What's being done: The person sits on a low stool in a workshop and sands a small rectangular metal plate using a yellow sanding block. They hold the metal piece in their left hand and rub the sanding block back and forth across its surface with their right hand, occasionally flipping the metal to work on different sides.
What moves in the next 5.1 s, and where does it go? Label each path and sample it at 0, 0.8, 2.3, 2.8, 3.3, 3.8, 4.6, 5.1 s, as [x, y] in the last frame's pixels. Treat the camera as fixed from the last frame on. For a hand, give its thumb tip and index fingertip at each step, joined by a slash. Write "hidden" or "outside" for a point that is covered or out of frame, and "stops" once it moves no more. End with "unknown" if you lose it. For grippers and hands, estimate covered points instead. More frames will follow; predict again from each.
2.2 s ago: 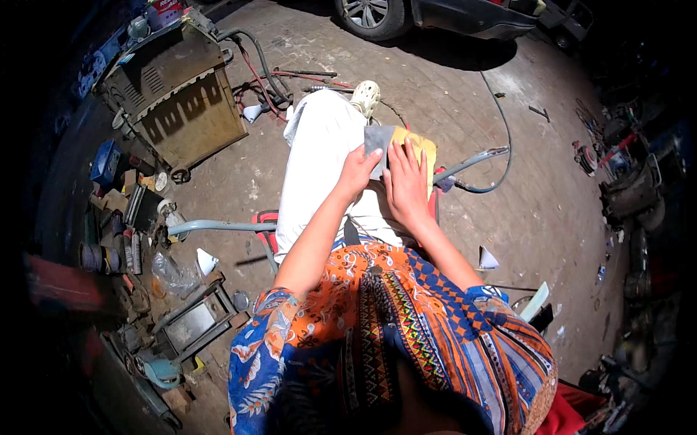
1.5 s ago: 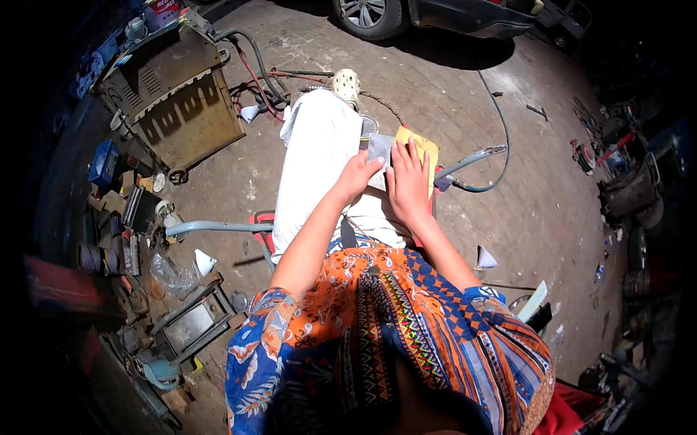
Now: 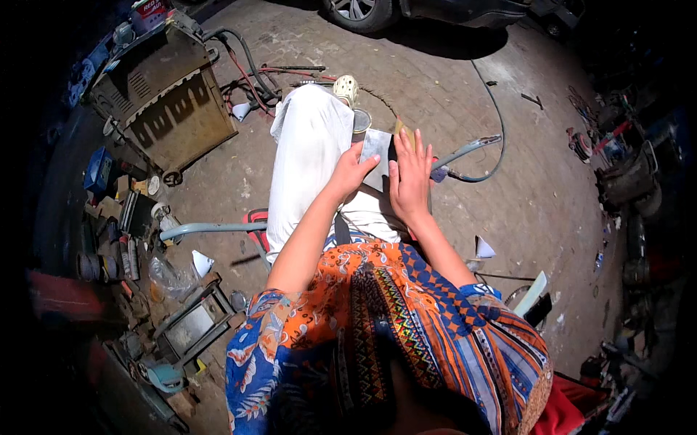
yellow sandpaper sheet: [405, 137] [415, 144] [394, 175] [400, 181] [406, 182] [399, 188] [393, 190] [400, 184]
right hand: [394, 162]/[399, 136] [395, 163]/[401, 137] [393, 146]/[415, 126] [411, 144]/[422, 144] [407, 144]/[424, 139] [401, 151]/[417, 144] [395, 153]/[411, 147] [399, 149]/[419, 144]

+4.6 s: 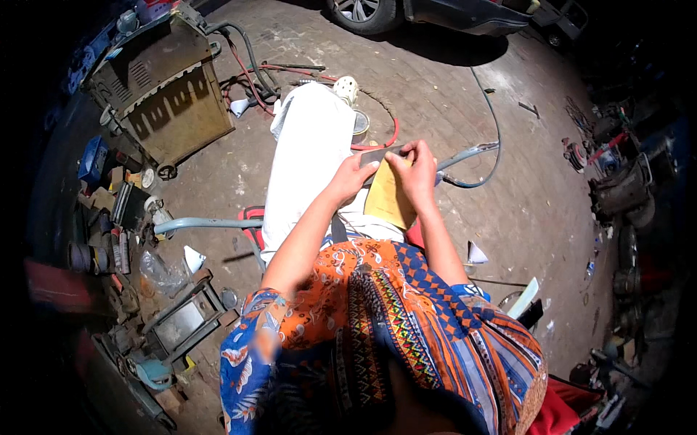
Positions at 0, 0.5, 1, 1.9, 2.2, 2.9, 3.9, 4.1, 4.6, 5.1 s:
gray rectangular metal plate: [376, 161] [378, 163] [378, 168] [377, 171] [368, 172] [367, 169] [374, 165] [383, 157] stops
yellow sandpaper sheet: [390, 192] [397, 187] [405, 188] [404, 190] [391, 193] [391, 191] [402, 189] [425, 188] [413, 193] [413, 188]
left hand: [379, 164]/[383, 156] [379, 163]/[383, 154] [382, 168]/[385, 158] [387, 177]/[389, 167] [385, 177]/[387, 170] [383, 174]/[385, 169] [381, 169]/[383, 164] [373, 154]/[378, 152] stops
right hand: [393, 155]/[410, 150] [398, 152]/[418, 148] [394, 157]/[411, 148] [388, 164]/[404, 151] [377, 163]/[393, 149] [378, 161]/[397, 150] [392, 159]/[408, 148] [420, 153]/[435, 150] [410, 153]/[411, 155] [421, 146]/[426, 150]

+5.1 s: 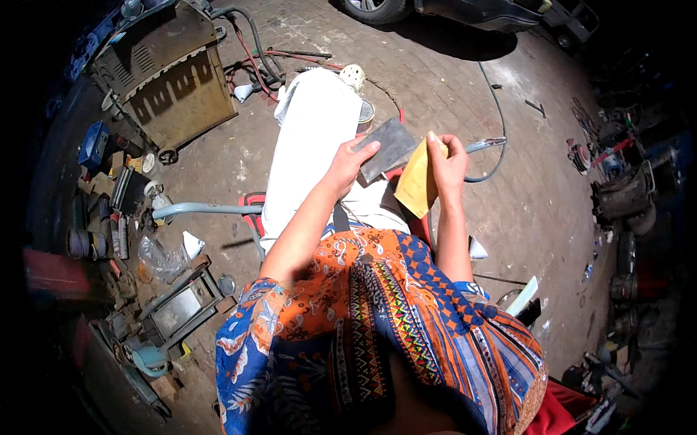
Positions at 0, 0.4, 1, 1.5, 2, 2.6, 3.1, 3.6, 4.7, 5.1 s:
yellow sandpaper sheet: [418, 179] [402, 177] [393, 179] [402, 179] [397, 179] [391, 178] [400, 176] [404, 176] [399, 179] [419, 184]
right hand: [428, 137]/[433, 142] [406, 139]/[424, 141] [396, 140]/[412, 141] [402, 140]/[417, 142] [400, 140]/[415, 144] [394, 139]/[410, 142] [401, 137]/[415, 140] [407, 135]/[421, 141] [403, 140]/[420, 143] [418, 139]/[425, 148]

